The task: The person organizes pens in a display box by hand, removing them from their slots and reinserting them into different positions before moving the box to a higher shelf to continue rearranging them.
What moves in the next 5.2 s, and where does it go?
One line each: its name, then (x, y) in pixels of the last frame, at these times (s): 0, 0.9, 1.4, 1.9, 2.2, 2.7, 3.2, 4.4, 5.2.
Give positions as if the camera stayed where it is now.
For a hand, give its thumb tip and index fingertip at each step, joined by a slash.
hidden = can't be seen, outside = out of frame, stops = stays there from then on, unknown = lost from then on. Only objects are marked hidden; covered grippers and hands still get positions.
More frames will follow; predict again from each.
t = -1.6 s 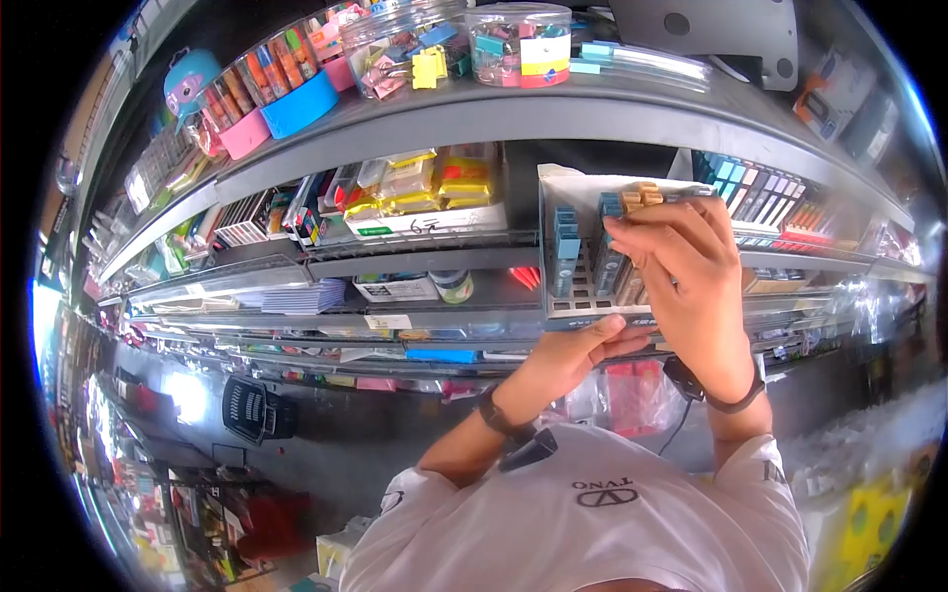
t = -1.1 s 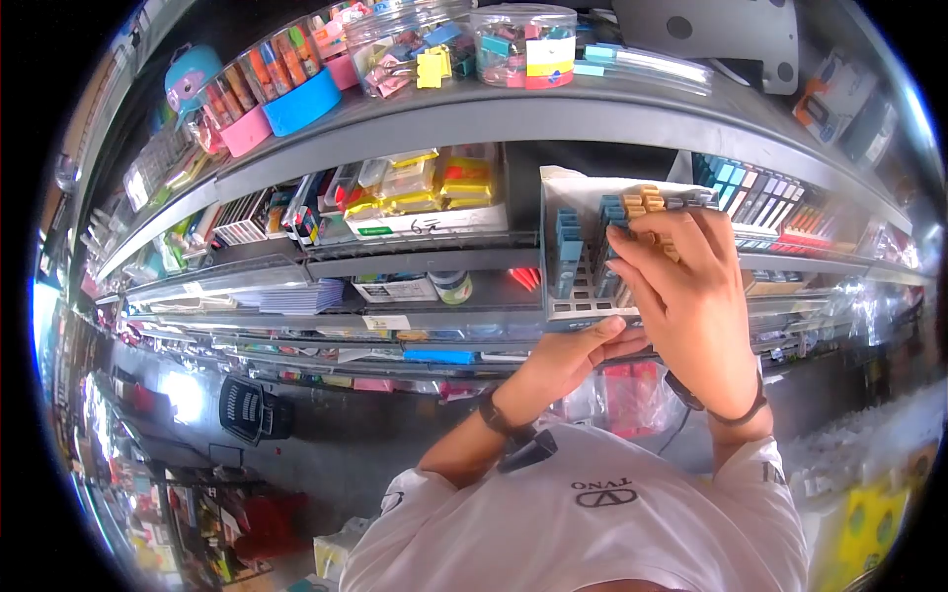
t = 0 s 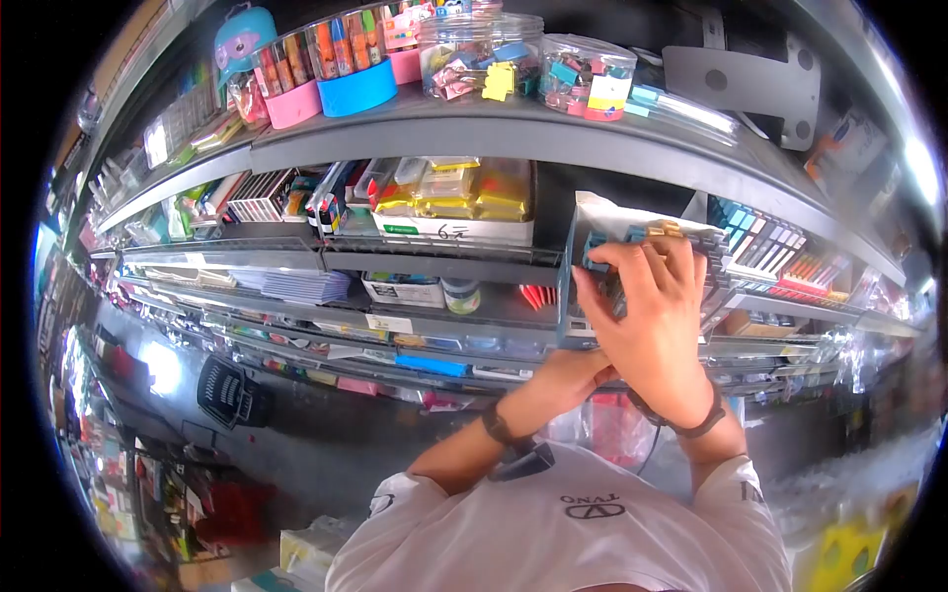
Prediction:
slim blue-capped pen case: (590, 281) (656, 267) (654, 302) (651, 307) (653, 307) (656, 305) (655, 307) (652, 302) (649, 291)
left hand: (619, 356)/(625, 351) (630, 342)/(644, 323) (630, 337)/(643, 318) (625, 340)/(637, 321) (628, 340)/(639, 318) (624, 341)/(638, 319) (621, 340)/(636, 320) (637, 340)/(646, 311) (628, 335)/(645, 323)
right hand: (587, 278)/(600, 257) (670, 247)/(699, 226) (661, 294)/(687, 270) (650, 311)/(667, 286) (656, 309)/(673, 287) (662, 313)/(672, 284) (667, 303)/(674, 277) (675, 319)/(672, 280) (662, 291)/(669, 265)

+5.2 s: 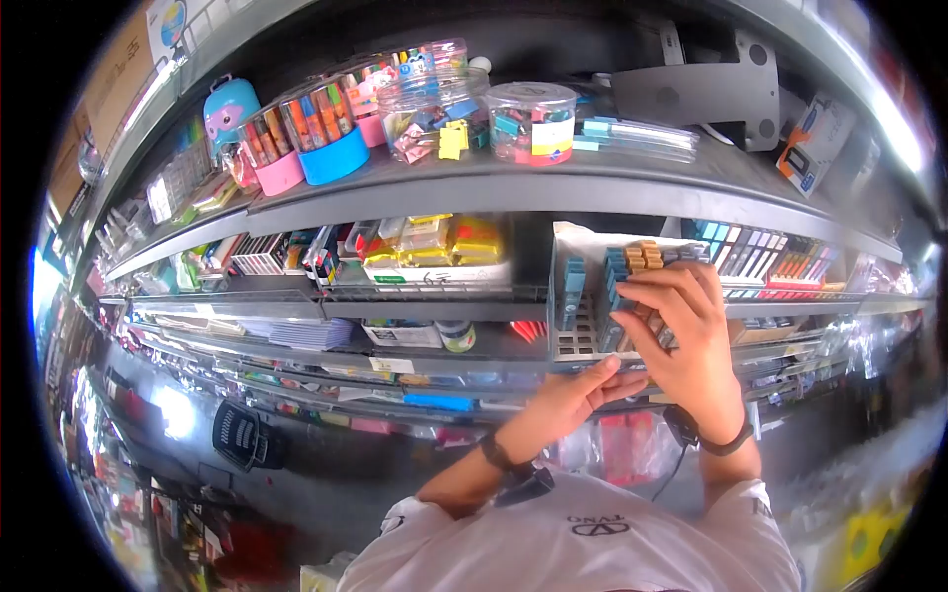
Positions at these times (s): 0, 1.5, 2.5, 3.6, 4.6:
slim blue-capped pen case: (572, 300) (572, 304) (633, 277) (601, 305) (618, 302)
slim blue-capped pen case: (575, 268) hidden (578, 286) (581, 290) (586, 293)
right hand: (627, 317)/(630, 292) (567, 296)/(582, 281) (659, 258)/(683, 242) (622, 288)/(633, 271) (653, 298)/(668, 277)

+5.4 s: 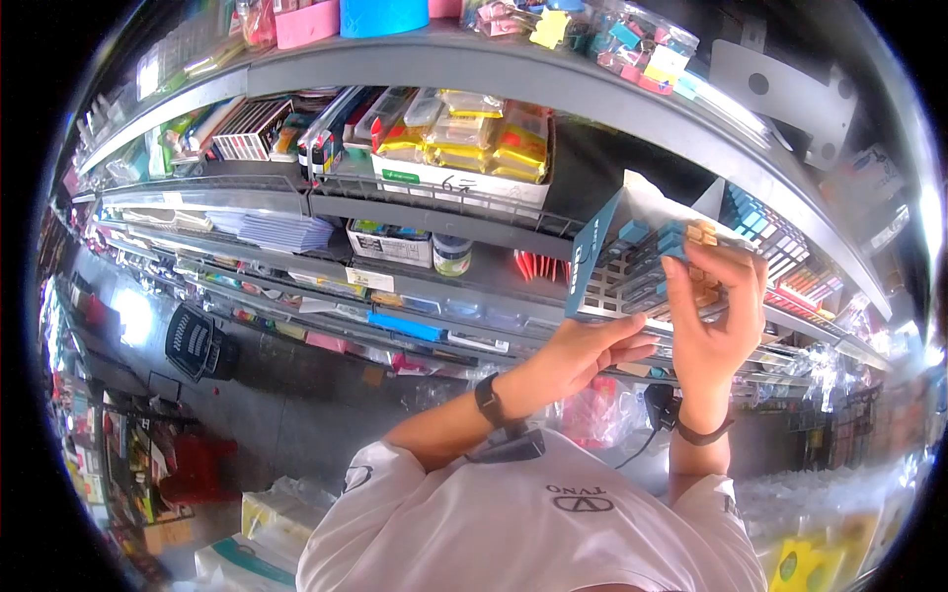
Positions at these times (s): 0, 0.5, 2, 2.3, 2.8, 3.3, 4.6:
right hand: (665, 268)/(686, 253) (655, 261)/(679, 244) (648, 278)/(678, 266) (651, 278)/(681, 263) (646, 271)/(674, 256) (644, 277)/(665, 259) (685, 288)/(684, 249)

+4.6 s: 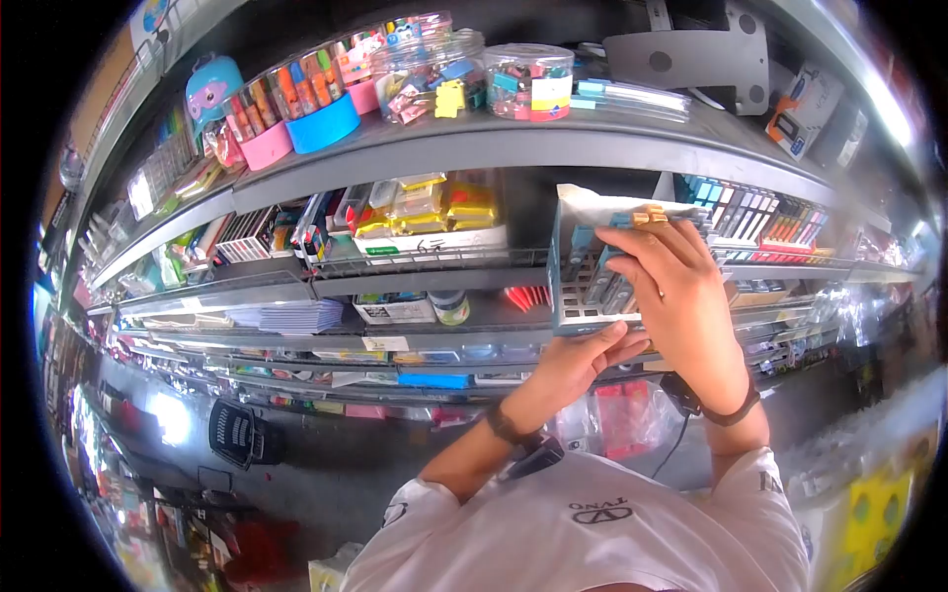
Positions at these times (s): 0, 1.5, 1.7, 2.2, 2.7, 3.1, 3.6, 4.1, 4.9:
white and teal slotted display box: (625, 263) (615, 309) (612, 323) (628, 326) (661, 335) (685, 332) (669, 349) (640, 331) (650, 328)
slim blue-capped pen case: (600, 275) (576, 341) (579, 347) (617, 344) (674, 333) (710, 330) hidden hidden hidden
slim blue-capped pen case: (579, 249) (587, 341) (584, 355) (589, 340) (623, 331) (654, 325) (684, 333) (678, 359) (668, 345)
left hand: (615, 326)/(630, 306) (586, 370)/(591, 345) (580, 380)/(582, 349) (595, 381)/(608, 351) (628, 382)/(635, 352) (652, 382)/(659, 347) (638, 387)/(642, 357) (611, 377)/(620, 352) (625, 376)/(629, 347)
right hand: (634, 280)/(617, 246) (604, 379)/(593, 348) (611, 388)/(602, 359) (644, 372)/(637, 340) (691, 377)/(696, 332) (716, 371)/(724, 338) (691, 350)/(694, 323) (695, 370)/(712, 346) (691, 375)/(693, 350)

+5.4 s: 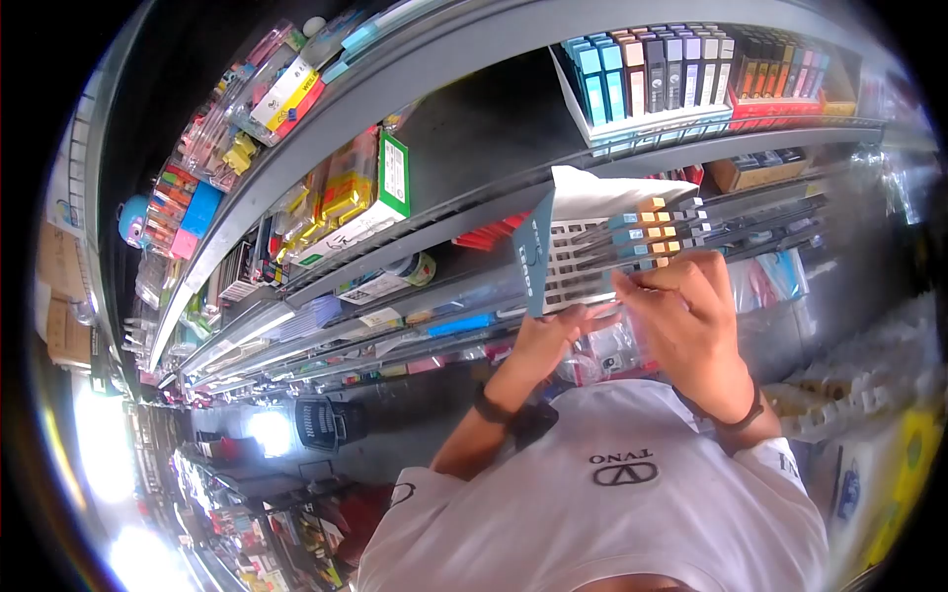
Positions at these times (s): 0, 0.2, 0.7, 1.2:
white and teal slotted display box: (607, 243) (613, 238) (561, 252) (470, 296)
left hand: (584, 301)/(590, 263) (579, 301)/(590, 264) (532, 305)/(558, 284) (463, 342)/(485, 314)
right hand: (642, 320)/(617, 281) (633, 310)/(613, 269) (611, 292)/(601, 261) (501, 335)/(475, 301)

